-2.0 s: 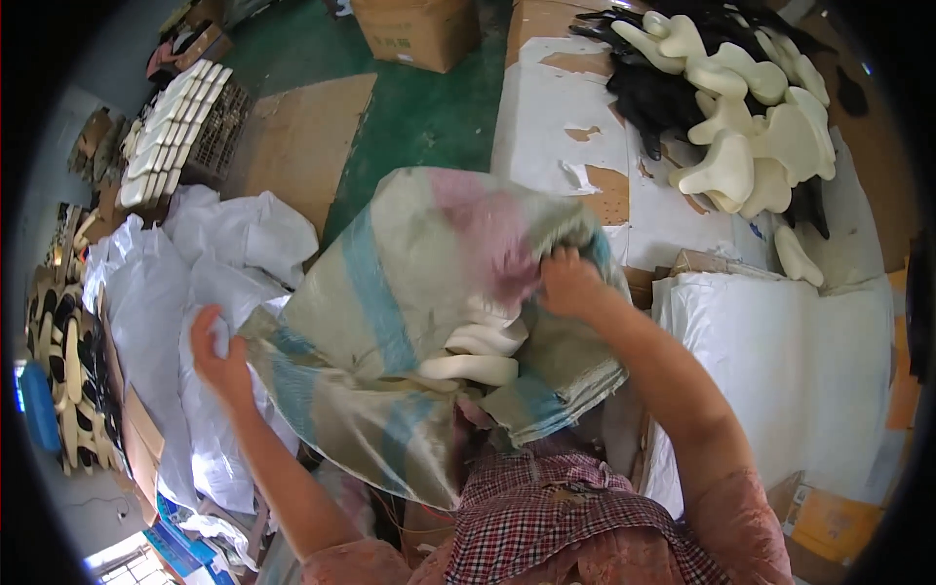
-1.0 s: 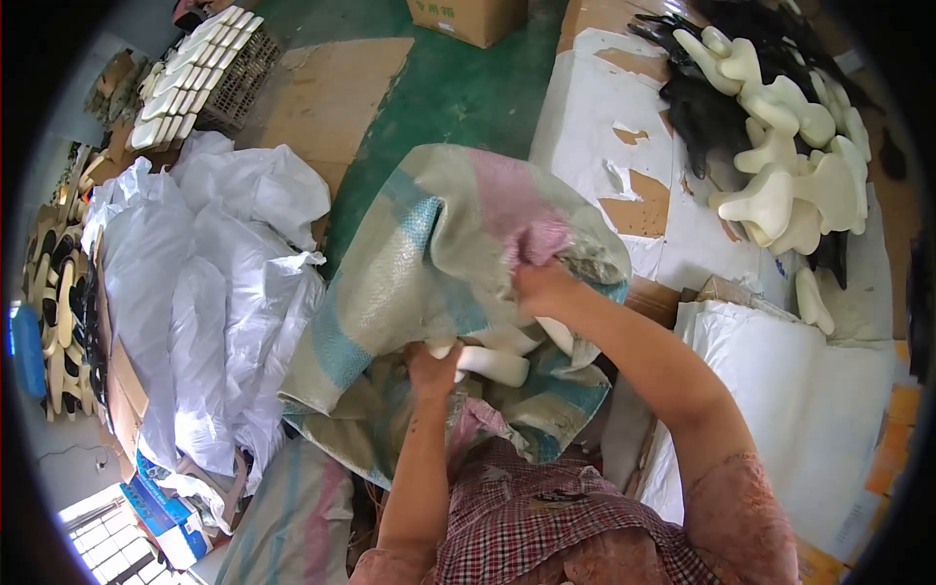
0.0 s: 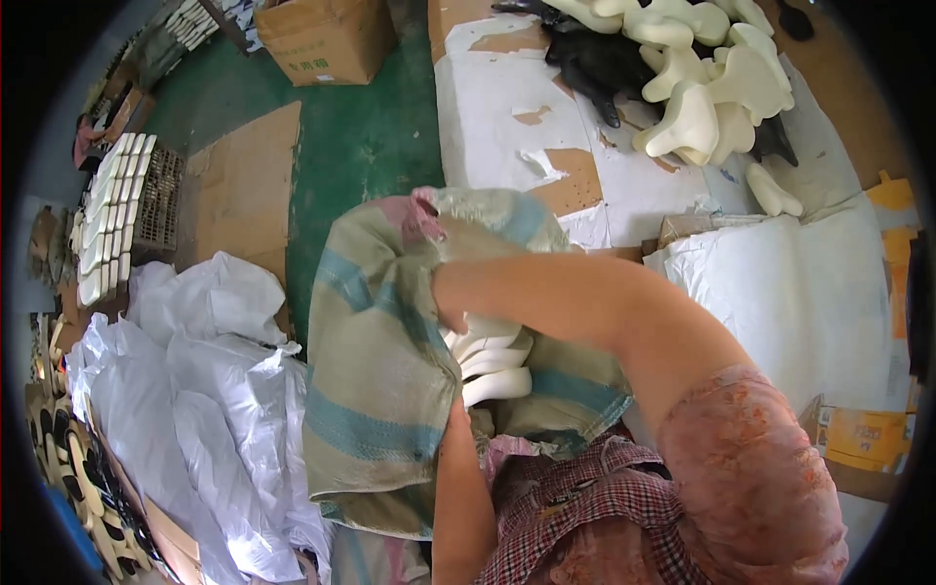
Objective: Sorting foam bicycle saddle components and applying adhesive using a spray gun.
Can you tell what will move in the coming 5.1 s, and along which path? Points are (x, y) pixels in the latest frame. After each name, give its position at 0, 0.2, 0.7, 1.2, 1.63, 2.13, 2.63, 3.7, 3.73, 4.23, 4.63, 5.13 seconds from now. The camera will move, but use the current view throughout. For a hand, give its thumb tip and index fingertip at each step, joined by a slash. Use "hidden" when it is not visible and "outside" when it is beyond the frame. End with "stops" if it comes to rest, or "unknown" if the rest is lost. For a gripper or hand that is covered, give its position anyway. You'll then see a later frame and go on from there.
striped woven sack: (417, 351) (423, 331) (379, 284) stops
white foam saddle: hidden hidden hidden hidden (837, 219) (801, 210) (781, 201) (807, 381) (806, 386) (797, 381) (804, 366) (785, 358)
white foam saddle: hidden hidden hidden hidden (864, 348) (864, 348) (833, 340) (822, 354) (822, 349) (824, 337) (829, 331) (822, 322)
white foam saddle: hidden hidden hidden (842, 352) (798, 330) (791, 322) (791, 322) (810, 318) (810, 323) (807, 323) (814, 319) (799, 309)
white foam saddle: hidden hidden hidden (854, 296) (819, 334) (819, 334) (819, 334) (819, 334) (819, 334) (844, 323) (842, 320) (878, 341)
left hand: (453, 338)/(432, 351) (459, 335)/(435, 343) (491, 408)/(458, 380) (870, 298)/(879, 288) (840, 285)/(851, 261) (763, 231)/(753, 223) (750, 176)/(734, 175) (771, 340)/(775, 332) (771, 342)/(775, 335) (773, 339)/(776, 331) (777, 329)/(783, 323) (760, 319)/(771, 305)
right hand: (470, 324)/(458, 310) (477, 342)/(467, 325) (606, 395)/(600, 343) (841, 362)/(859, 356) (799, 319)/(817, 324) (823, 368)/(828, 369) (829, 354)/(825, 360) (796, 377)/(801, 372) (794, 376)/(800, 370) (812, 351)/(821, 344) (797, 338)/(806, 335) (789, 377)/(796, 364)

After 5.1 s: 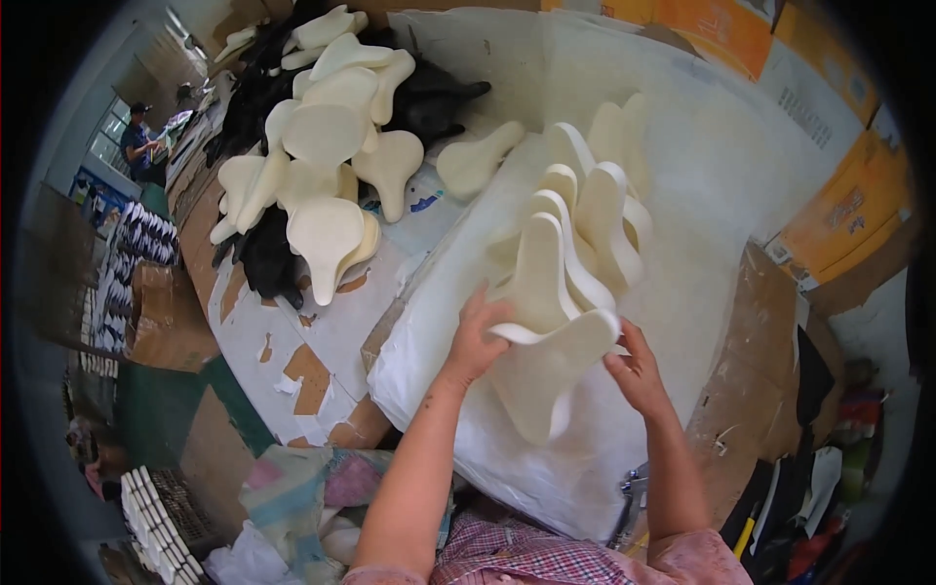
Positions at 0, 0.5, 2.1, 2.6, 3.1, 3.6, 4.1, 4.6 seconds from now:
striped woven sack: (314, 505) (314, 505) (329, 539) (320, 557) (308, 546) (310, 549) (333, 552) (321, 552)
white foam saddle: (548, 369) (532, 356) (482, 393) stops
white foam saddle: (570, 263) (590, 257) hidden hidden hidden hidden hidden hidden
white foam saddle: (538, 278) (571, 285) hidden hidden hidden hidden hidden hidden
left hand: (506, 339)/(508, 311) (580, 273)/(552, 203) outside (341, 583)/(334, 576) (299, 549)/(294, 539) (261, 481)/(253, 469) (289, 515)/(278, 501) (282, 504)/(279, 510)
right hand: (604, 356)/(613, 320) (524, 395)/(533, 349) (367, 555)/(356, 548) (372, 543)/(375, 536) (328, 541)/(318, 537) (393, 545)/(402, 538) (378, 552)/(392, 558) (346, 494)/(357, 500)

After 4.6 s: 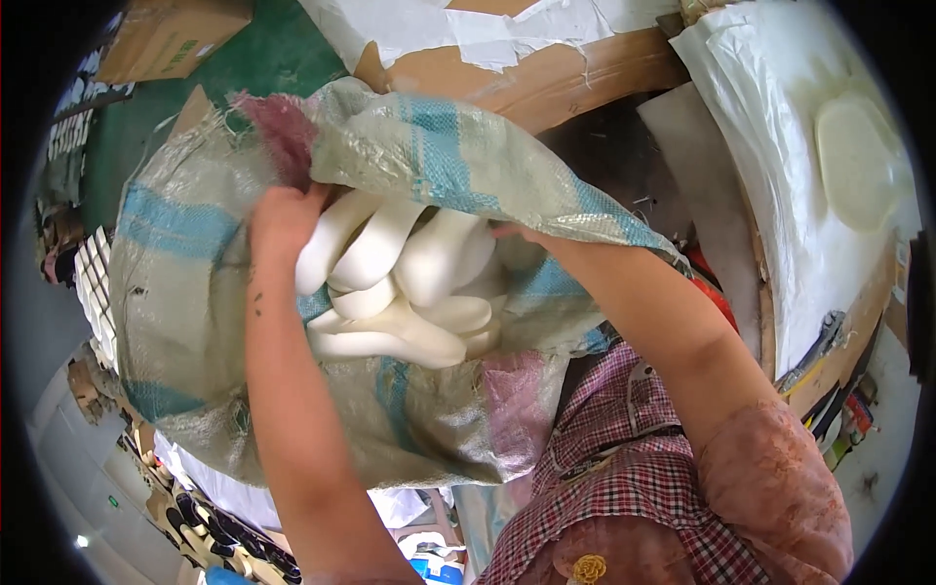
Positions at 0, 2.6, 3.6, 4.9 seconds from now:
striped woven sack: (380, 292) (396, 313) (440, 271) (440, 271)
bunch of white foam saddles: hidden (409, 372) (403, 337) (429, 340)
left hand: (325, 189)/(308, 204) (303, 439)/(293, 427) (356, 299)/(348, 268) (317, 336)/(306, 355)
right hand: (461, 180)/(461, 198) (520, 505)/(494, 505) (471, 342)/(465, 284) (537, 387)/(552, 371)

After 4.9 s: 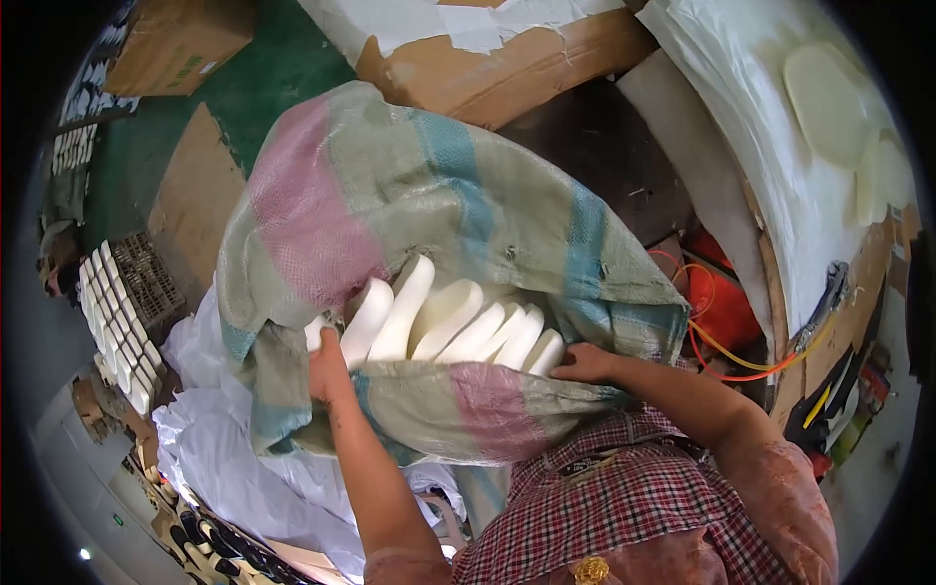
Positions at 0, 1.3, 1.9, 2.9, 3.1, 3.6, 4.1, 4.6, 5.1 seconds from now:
bunch of white foam saddles: (439, 329) (445, 322) (448, 316) (886, 221) (882, 208) (878, 195) (854, 195) (857, 200) (856, 214)
left hand: (323, 325)/(311, 348) (335, 351)/(330, 329) (364, 355)/(339, 310) (780, 174)/(775, 164) (851, 139)/(842, 152) (887, 265)/(897, 216) (908, 251)/(902, 213) (875, 286)/(877, 219) outside
right hand: (552, 378)/(565, 363) (524, 308)/(530, 307) (489, 311)/(501, 277) unknown

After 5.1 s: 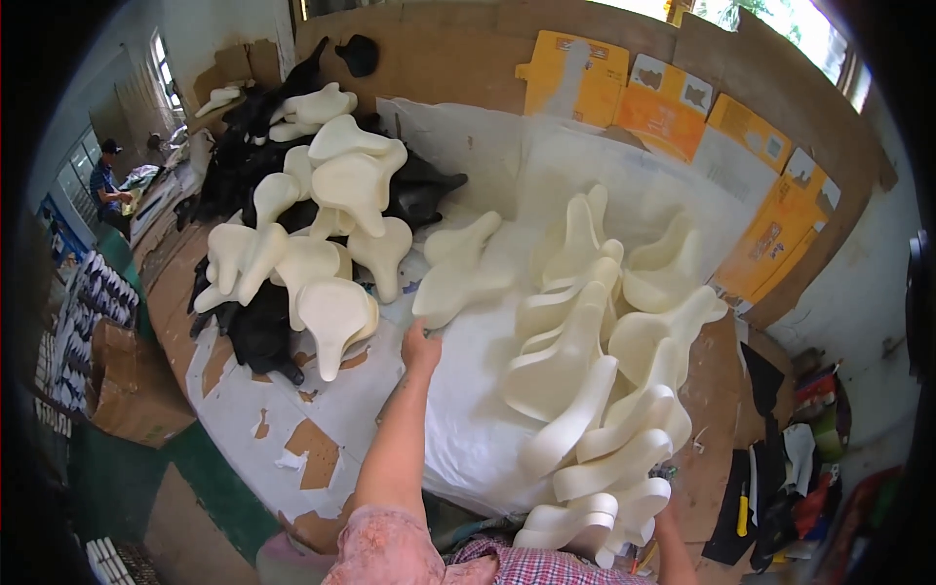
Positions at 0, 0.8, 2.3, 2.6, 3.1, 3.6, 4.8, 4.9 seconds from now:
metal spray gun: (665, 474) (716, 489) (782, 583) (760, 575) outside outside outside outside
white foam saddle: (458, 290) (445, 289) (554, 311) (297, 194) (379, 183) stops
white foam saddle: hidden hidden (618, 560) (618, 560) (631, 550) (691, 459) hidden hidden
white foam saddle: hidden hidden (684, 549) (684, 549) (684, 549) (684, 549) (691, 559) (721, 545)
left hand: (438, 337)/(424, 318) (432, 316)/(432, 303) (574, 362)/(589, 361) (435, 372)/(427, 350) (572, 530)/(558, 520) (644, 382)/(623, 379) (579, 514)/(569, 497) (611, 486)/(597, 469)
right hand: (643, 500)/(655, 484) (705, 504)/(725, 482) outside/(775, 562) outside/(756, 554) outside/(729, 566) outside outside/(738, 583) outside

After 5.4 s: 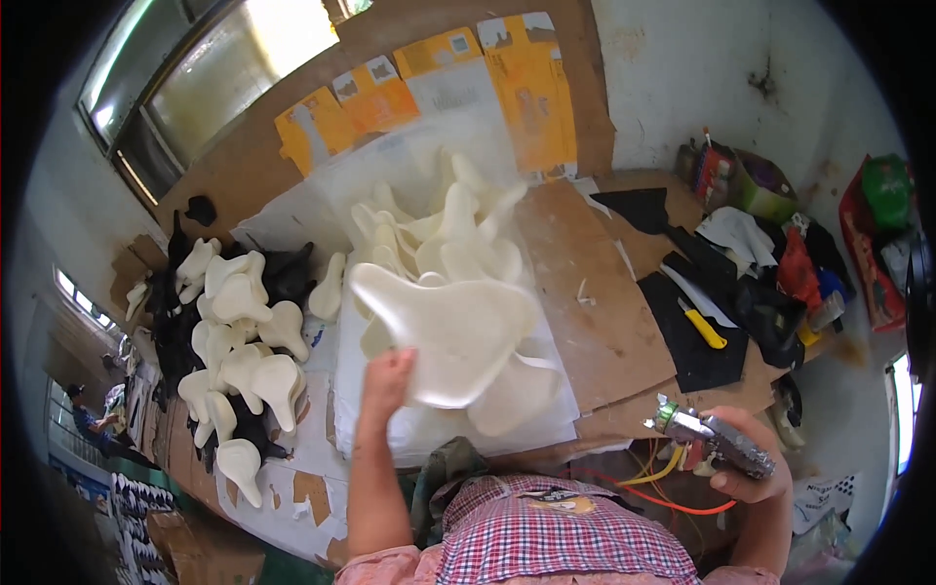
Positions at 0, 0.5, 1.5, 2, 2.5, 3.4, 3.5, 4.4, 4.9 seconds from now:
metal spray gun: (712, 436) (700, 437) (650, 438) (649, 444) (636, 452) (546, 436) (554, 417) (572, 432) (603, 369)
white foam saddle: (446, 333) (405, 389) hidden hidden hidden hidden hidden hidden hidden
white foam saddle: hidden hidden (447, 352) (412, 369) hidden hidden hidden hidden hidden
white foam saddle: hidden hidden (454, 324) (454, 324) (447, 333) (214, 372) (214, 372) hidden hidden
white foam saddle: hidden hidden hidden hidden hidden (422, 348) (413, 351) (251, 264) (250, 268)
left hand: (411, 350)/(410, 363) (385, 413)/(384, 405) (433, 384)/(419, 361) (371, 373)/(369, 372) (432, 351)/(422, 350) (391, 376)/(375, 356) (386, 379)/(376, 360) (288, 314)/(288, 311) (482, 332)/(476, 315)
right hand: (715, 482)/(711, 415) (703, 475)/(698, 421) (641, 477)/(643, 419) (647, 481)/(659, 417) (631, 486)/(636, 432) (535, 476)/(540, 416) (532, 469)/(547, 403) (548, 465)/(582, 409) (586, 410)/(623, 344)

